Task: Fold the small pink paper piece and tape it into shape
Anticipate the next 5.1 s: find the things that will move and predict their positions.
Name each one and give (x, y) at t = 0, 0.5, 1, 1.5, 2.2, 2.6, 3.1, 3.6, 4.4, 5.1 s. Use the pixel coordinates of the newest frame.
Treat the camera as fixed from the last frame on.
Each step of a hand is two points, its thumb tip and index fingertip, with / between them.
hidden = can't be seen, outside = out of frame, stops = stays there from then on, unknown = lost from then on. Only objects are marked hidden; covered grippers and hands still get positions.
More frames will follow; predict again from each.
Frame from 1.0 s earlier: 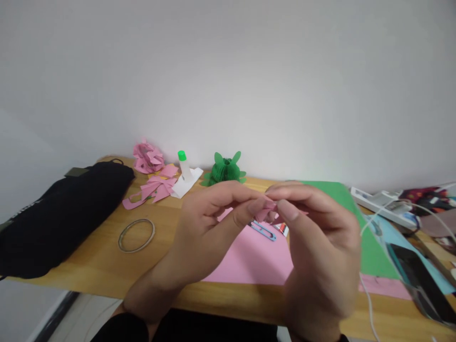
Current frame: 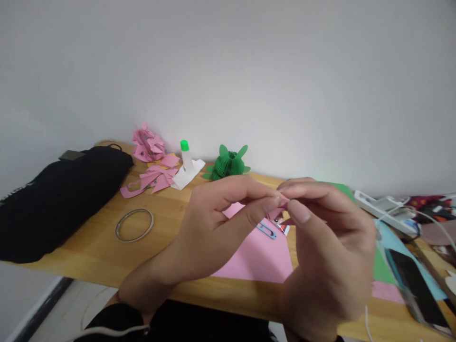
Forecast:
left hand: (281, 197)/(289, 215) (279, 196)/(291, 213) (281, 198)/(288, 213) (280, 194)/(288, 211) (277, 194)/(296, 211) (278, 193)/(288, 214) (267, 189)/(281, 196) (267, 188)/(277, 204) (272, 194)/(273, 215) (273, 200)/(277, 216)
right hand: (287, 200)/(288, 195) (286, 201)/(286, 194) (284, 199)/(283, 192) (278, 198)/(281, 190) (274, 198)/(278, 193) (283, 197)/(281, 191) (268, 199)/(272, 183) (278, 195)/(290, 175) (275, 204)/(291, 179) (278, 204)/(297, 181)

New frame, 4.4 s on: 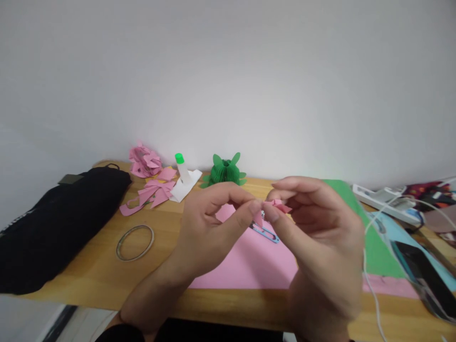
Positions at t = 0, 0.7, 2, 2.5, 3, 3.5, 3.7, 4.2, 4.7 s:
small folded pink paper piece: (271, 208) (272, 213) (274, 208) (278, 212) (250, 210) (224, 238) (227, 238) (227, 246) (227, 246)
thin roll of white tape: (135, 243) (135, 243) (135, 243) (135, 243) (135, 243) (135, 243) (135, 243) (148, 284) (134, 325)
blue-handled thread snips: (264, 232) (264, 232) (264, 232) (264, 232) (264, 232) (264, 232) (264, 232) (267, 246) (258, 245)
left hand: (260, 200)/(262, 220) (260, 206)/(264, 222) (255, 204)/(262, 215) (257, 207)/(266, 226) (146, 174)/(152, 176) (138, 212)/(135, 207) (143, 217)/(140, 213) (148, 241)/(146, 240) (146, 263)/(152, 255)
right hand: (264, 209)/(274, 185) (267, 209)/(279, 187) (293, 221)/(300, 218) (290, 207)/(301, 182) (253, 208)/(250, 202) (220, 239)/(224, 241) (222, 240)/(226, 241) (248, 230)/(250, 228) (256, 232)/(258, 227)

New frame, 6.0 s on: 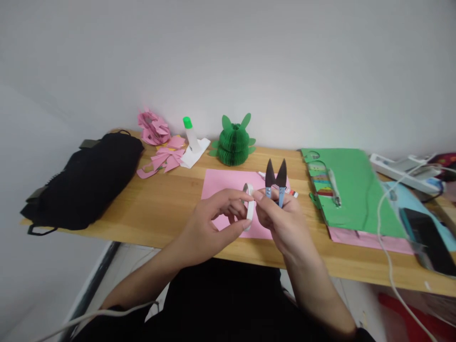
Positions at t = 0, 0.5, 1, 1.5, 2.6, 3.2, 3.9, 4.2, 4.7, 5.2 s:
thin roll of white tape: (249, 206) (245, 211) (248, 212) (247, 213) (243, 216) (241, 214) (150, 202) (146, 203) stops
blue-handled thread snips: (276, 184) (282, 201) (273, 202) (270, 203) (267, 205) (269, 205) (273, 199) (264, 202) stops
small strip of white tape: hidden hidden hidden hidden hidden hidden hidden hidden (247, 219) (255, 224)
left hand: (249, 221)/(253, 202) (248, 215)/(246, 196) (250, 216)/(251, 196) (251, 218)/(251, 199) (247, 221)/(246, 202) (243, 218)/(242, 195) (168, 206)/(167, 193) (212, 222)/(225, 205) (235, 236)/(248, 218) (244, 238)/(257, 225)
right hand: (250, 190)/(261, 209) (285, 200)/(281, 213) (273, 202)/(276, 215) (268, 204)/(282, 223) (265, 206)/(285, 224) (264, 205)/(269, 211) (271, 205)/(275, 196) (257, 205)/(255, 201) (254, 223)/(252, 223) (258, 226)/(259, 230)

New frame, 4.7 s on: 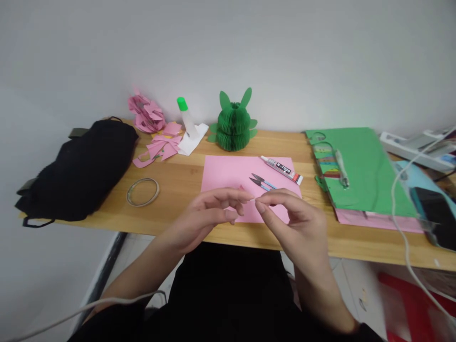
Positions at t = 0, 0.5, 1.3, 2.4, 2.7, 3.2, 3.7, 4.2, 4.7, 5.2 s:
small folded pink paper piece: (242, 190) (242, 190) (242, 190) (242, 190) (239, 191) (264, 192) (273, 206) (280, 220) (286, 216) (292, 214)
small strip of white tape: (252, 199) (261, 205) (273, 213) (266, 210) (267, 206) hidden hidden hidden (300, 226) (290, 221)
left hand: (240, 218)/(254, 199) (249, 220)/(263, 205) (265, 225)/(281, 216) (236, 184)/(243, 184) (238, 185)/(241, 190) (257, 186)/(253, 190) (266, 206)/(266, 208) (271, 219)/(275, 219) (276, 214)/(279, 215) (276, 216)/(290, 222)
right hand: (260, 204)/(257, 204) (263, 208)/(265, 212) (273, 214)/(274, 218) (268, 212)/(268, 215) (271, 210)/(269, 209) (267, 201)/(285, 178) (276, 204)/(288, 171) (279, 209)/(288, 170) (300, 230)/(306, 231) (291, 228)/(292, 231)

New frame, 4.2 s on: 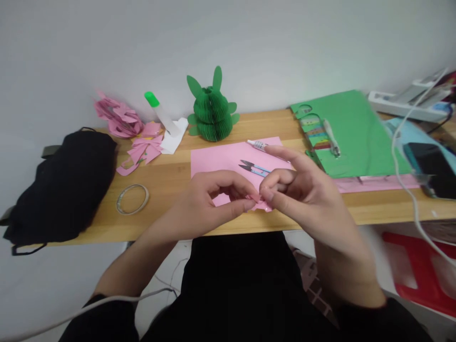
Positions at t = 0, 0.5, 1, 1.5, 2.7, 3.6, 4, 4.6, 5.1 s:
small folded pink paper piece: (261, 201) (262, 198) (264, 195) (263, 194) (268, 190) (266, 192) (265, 192) (263, 194) (261, 192)
small strip of white tape: hidden (281, 204) (270, 201) (270, 200) (272, 198) hidden hidden hidden hidden
left hand: (255, 203)/(258, 202) (256, 196)/(258, 197) (254, 198)/(267, 202) (252, 198)/(274, 203) (256, 197)/(252, 197) (248, 205)/(256, 201) (250, 204)/(256, 202) (249, 206)/(259, 199) (250, 204)/(256, 199)
right hand: (261, 191)/(265, 147) (282, 208)/(286, 208) (273, 208)/(272, 210) (274, 208)/(275, 211) (273, 204)/(274, 207) (270, 204)/(273, 206) (271, 204)/(273, 205) (269, 205)/(270, 209) (268, 202)/(266, 203)

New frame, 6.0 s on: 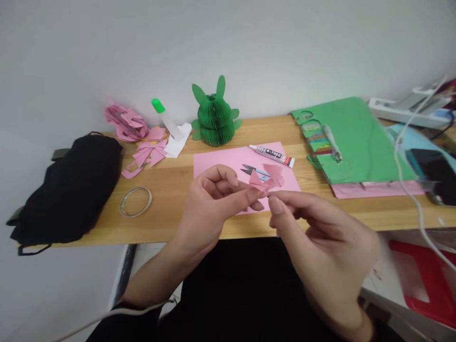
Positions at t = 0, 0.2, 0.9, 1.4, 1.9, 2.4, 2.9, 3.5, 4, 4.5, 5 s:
small folded pink paper piece: (266, 181) (272, 182) (277, 184) (275, 177) (268, 187) (276, 185) (277, 187) (281, 186) (277, 190) (283, 196) (280, 193)
left hand: (270, 190)/(238, 189) (275, 191)/(241, 189) (277, 193)/(245, 196) (271, 190)/(236, 197) (270, 202)/(262, 175) (263, 201)/(279, 200) (266, 204)/(287, 193) (268, 209)/(280, 195) (270, 206)/(287, 194) (267, 213)/(295, 195) (273, 207)/(283, 190)
right hand: (272, 204)/(271, 200) (268, 199)/(268, 194) (276, 195)/(273, 200) (270, 202)/(279, 187) (275, 206)/(285, 192) (280, 212)/(276, 204) (283, 215)/(278, 206) (281, 223)/(265, 212) (298, 229)/(265, 219) (290, 224)/(277, 217) (292, 222)/(270, 211)

